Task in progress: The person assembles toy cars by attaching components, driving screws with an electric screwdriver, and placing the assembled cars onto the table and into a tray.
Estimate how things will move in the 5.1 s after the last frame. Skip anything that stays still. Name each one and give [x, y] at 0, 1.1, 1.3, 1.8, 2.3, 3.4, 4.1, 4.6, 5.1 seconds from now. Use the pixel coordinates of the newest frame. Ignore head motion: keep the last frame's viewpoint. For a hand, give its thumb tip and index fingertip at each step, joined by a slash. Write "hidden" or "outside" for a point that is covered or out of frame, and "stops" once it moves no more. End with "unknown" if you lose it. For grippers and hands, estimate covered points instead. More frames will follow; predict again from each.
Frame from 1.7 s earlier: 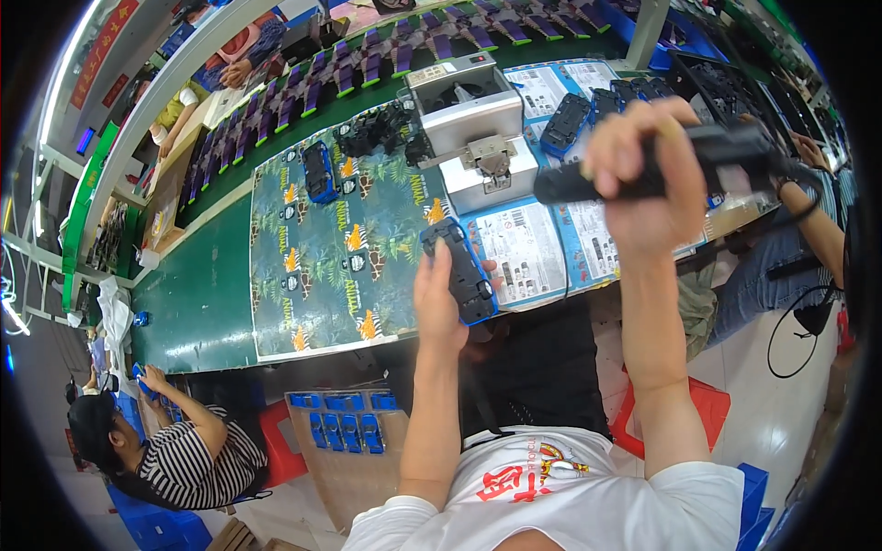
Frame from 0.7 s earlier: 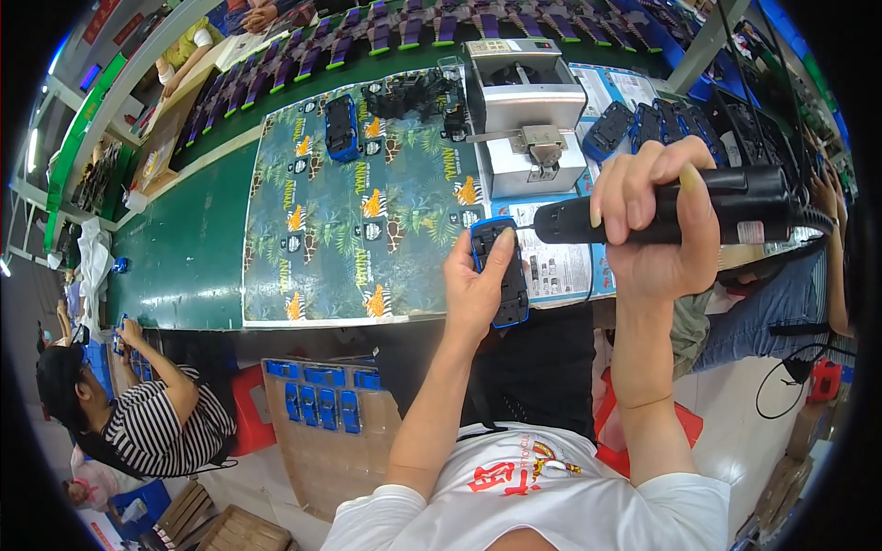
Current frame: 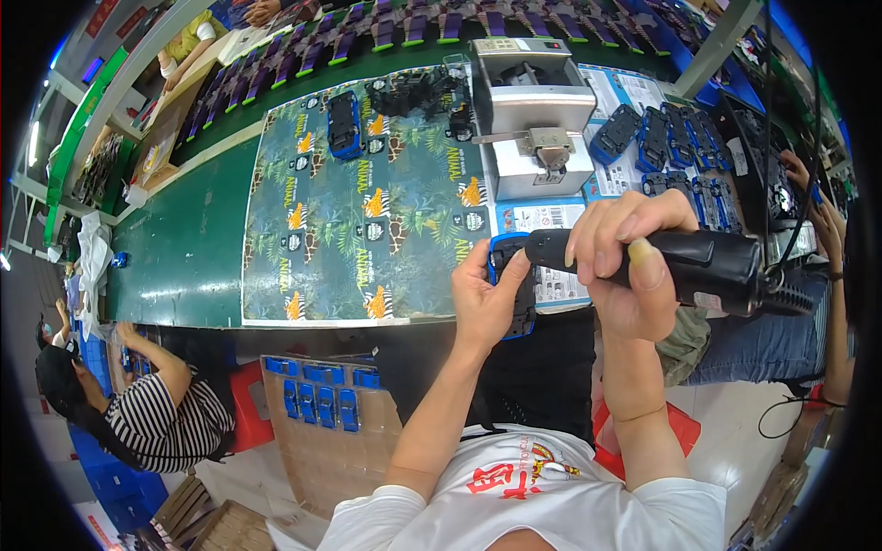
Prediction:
black electric screwdriver: [655, 262] [700, 215] [685, 145] [621, 113] [610, 260] [529, 235] [578, 253] [687, 312] [686, 321]
blue toy car: [511, 285] [448, 294] [452, 277] [426, 273] [418, 272] [503, 313] [551, 376] [550, 330] [599, 310]
left hand: [524, 252]/[521, 241] [481, 231]/[480, 226] [484, 245]/[471, 218] [483, 254]/[467, 217] [482, 254]/[462, 217] [425, 208]/[438, 197] [432, 227]/[453, 215] [503, 286]/[501, 259] [529, 296]/[530, 270]
right hand: [637, 261]/[640, 235] [731, 193]/[704, 172] [644, 105]/[651, 107] [591, 79]/[589, 102] [615, 250]/[581, 241] [468, 258]/[493, 260] [551, 270]/[557, 254] [743, 342]/[702, 291] [642, 392]/[646, 315]

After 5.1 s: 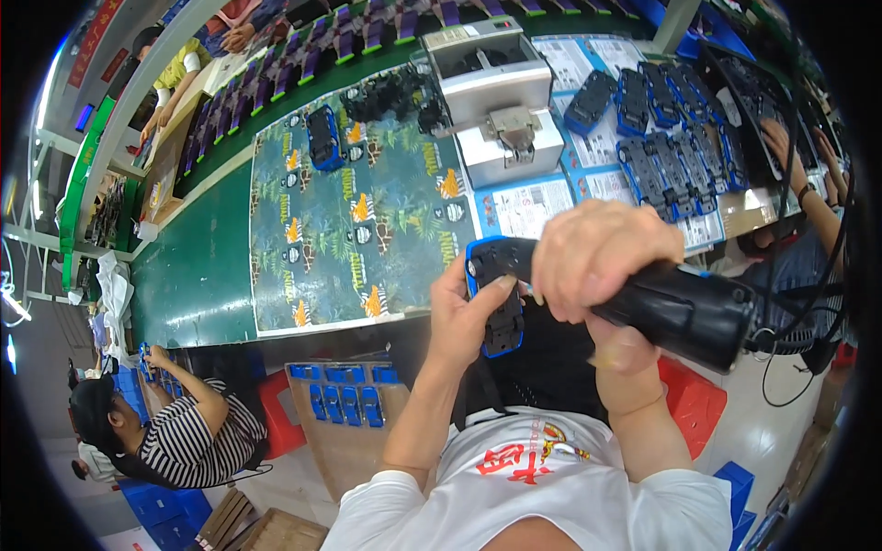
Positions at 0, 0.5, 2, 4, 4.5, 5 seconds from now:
black electric screwdriver: [641, 296] [606, 248] [654, 278] [639, 124] [541, 52] [610, 247]
blue toy car: [496, 296] [556, 300] [143, 285] [143, 285] hidden hidden
blue toy car: [644, 176] [644, 176] hidden [466, 301] [473, 302] [473, 305]
left hand: [511, 280]/[510, 253] [482, 268]/[500, 258] [407, 275]/[383, 250] [482, 265]/[491, 265] [493, 263]/[497, 260] [500, 263]/[499, 253]
right hand: [592, 375]/[596, 292] [517, 300]/[537, 250] [678, 299]/[653, 255] [614, 97]/[613, 84] [469, 54]/[498, 80] [640, 242]/[597, 212]

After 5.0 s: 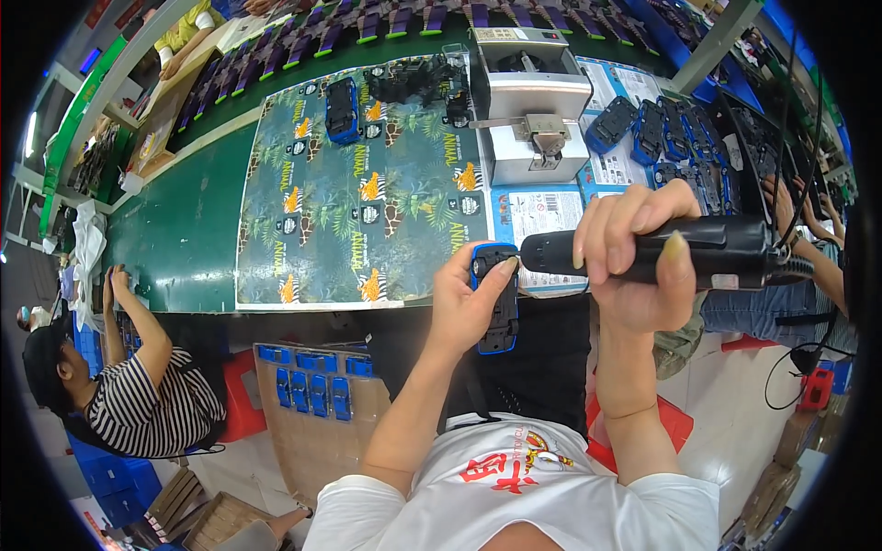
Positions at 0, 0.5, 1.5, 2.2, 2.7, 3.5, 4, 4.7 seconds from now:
black electric screwdriver: [655, 252] [619, 254] [719, 173] [592, 73] [643, 267] [605, 285] [614, 308] [691, 287]
blue toy car: [496, 299] [524, 255] [498, 277] [517, 253] [496, 259] [490, 232] [508, 247] [325, 234]
left hand: [510, 264]/[509, 253] [510, 267]/[507, 251] [431, 235]/[447, 224] [473, 245]/[461, 215] [482, 247]/[465, 214] [489, 253]/[479, 222] [488, 254]/[480, 221] [364, 261]/[347, 198]
right hand: [683, 250]/[645, 219] [555, 274]/[576, 243] [679, 138]/[664, 137] [538, 57]/[546, 81] [638, 275]/[605, 249] [567, 360]/[562, 297] [557, 378]/[562, 320] [708, 301]/[689, 267]

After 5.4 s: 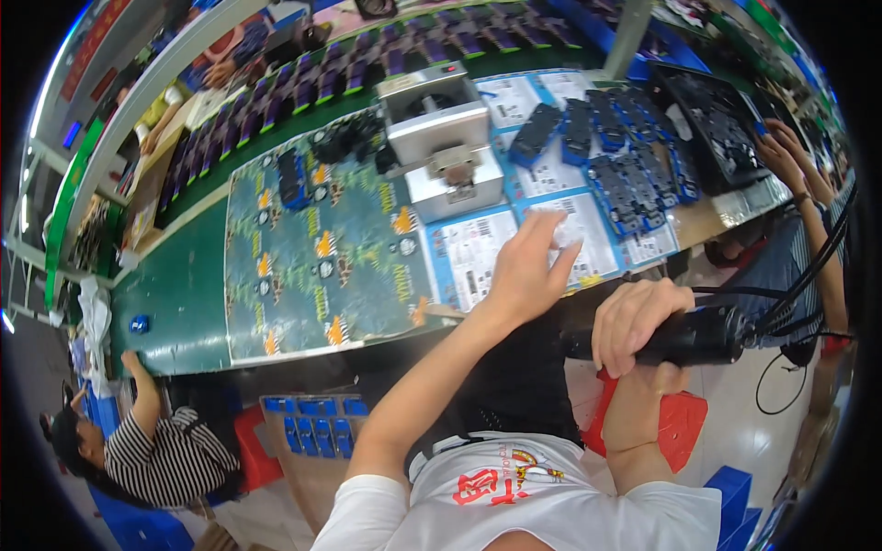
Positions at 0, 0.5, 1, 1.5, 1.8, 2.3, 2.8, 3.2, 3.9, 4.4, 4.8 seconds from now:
black electric screwdriver: [664, 337] [702, 322] [558, 120] [466, 87] [533, 184] [499, 236] [505, 245] [505, 241] [451, 98] [509, 250] [490, 263]
blue toy car: [613, 196] [620, 202] [426, 285] [425, 288] [422, 290] [419, 292] [420, 291] [414, 295] [386, 277] [378, 279] [379, 275]
left hand: [572, 250]/[557, 220] [620, 204]/[590, 187] [426, 261]/[428, 257] [445, 266]/[440, 251] [451, 267]/[446, 253] [451, 270]/[445, 254] [452, 270]/[445, 255] [447, 266]/[440, 252] [412, 266]/[401, 244] stops
right hand: [664, 388]/[638, 341] [679, 376]/[665, 321] [485, 106]/[502, 113] [404, 86]/[428, 113] [540, 144]/[509, 154] [424, 246]/[451, 228] [421, 263]/[454, 239] [440, 247]/[458, 227] [392, 111]/[418, 130] [495, 251]/[477, 242] [422, 308]/[440, 282]

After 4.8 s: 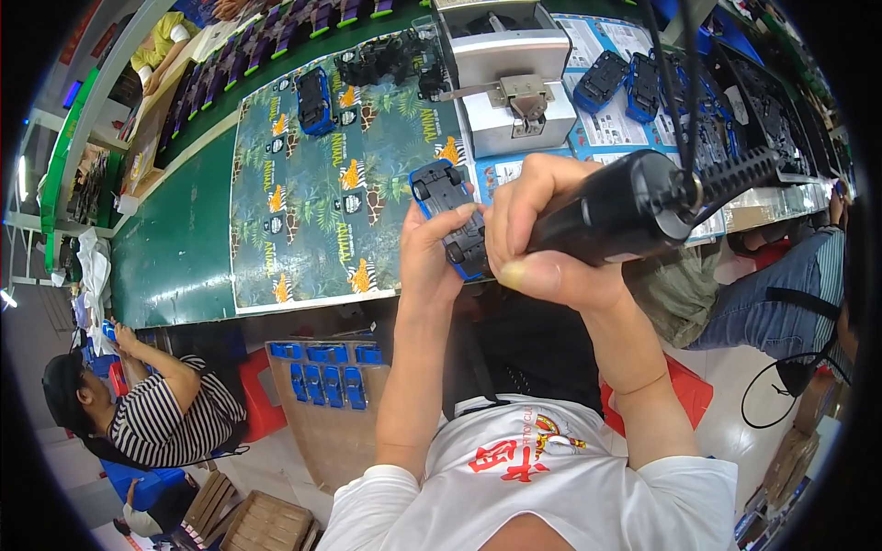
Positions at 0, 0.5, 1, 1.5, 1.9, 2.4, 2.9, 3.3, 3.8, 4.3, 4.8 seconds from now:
black electric screwdriver: [593, 220] [596, 230] [646, 259] [706, 264] [706, 269] [735, 288] [764, 239] [630, 52] [617, 83] [603, 169] [585, 213]
blue toy car: [453, 220] [473, 210] [459, 237] [284, 222] [120, 267] [120, 267] [120, 267] hidden hidden hidden hidden
blue toy car: [599, 81] [599, 81] [599, 81] [599, 81] [599, 81] [586, 75] [589, 40] [444, 241] [462, 244] [471, 247] [472, 250]
left hand: [464, 210]/[451, 183] [461, 209]/[454, 184] [394, 182]/[450, 169] [326, 247]/[301, 190] [478, 194]/[489, 161] [607, 91]/[575, 72] [645, 64]/[593, 20] [442, 208]/[449, 206] [472, 216]/[468, 200] [484, 220]/[476, 202] [485, 225]/[476, 200]
right hand: [502, 268]/[523, 236] [508, 286]/[526, 241] [629, 316]/[597, 247] [731, 282]/[699, 245] [674, 307]/[668, 274] [695, 329]/[688, 289] [755, 245]/[732, 216] [562, 15]/[572, 34] [576, 36]/[573, 63] [547, 148]/[550, 140] [485, 223]/[521, 191]

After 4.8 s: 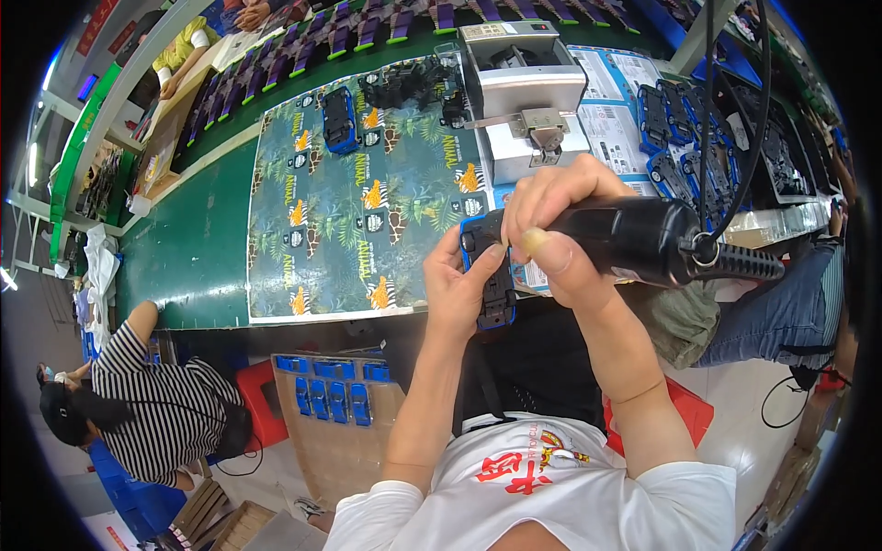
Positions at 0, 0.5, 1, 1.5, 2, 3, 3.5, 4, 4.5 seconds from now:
black electric screwdriver: [599, 237] [625, 207] [613, 86] [665, 215] [597, 259] [610, 271] [698, 280] [693, 268] [739, 339]
blue toy car: [488, 271] [492, 279] [477, 257] [471, 262] [473, 267] [494, 272] [415, 250] [188, 245] [148, 239]
left hand: [501, 248]/[493, 225] [491, 239]/[483, 224] [477, 241]/[457, 206] [482, 240]/[455, 201] [482, 236]/[466, 208] [451, 209]/[471, 204] [481, 216]/[458, 174] [304, 238]/[273, 209] [673, 187]/[633, 159]
right hand: [513, 244]/[543, 217] [604, 193]/[599, 179] [545, 60]/[560, 82] [651, 189]/[625, 192] [516, 290]/[538, 267] [530, 305]/[546, 278] [729, 288]/[699, 251] [699, 262]/[679, 243] [698, 374]/[698, 333]

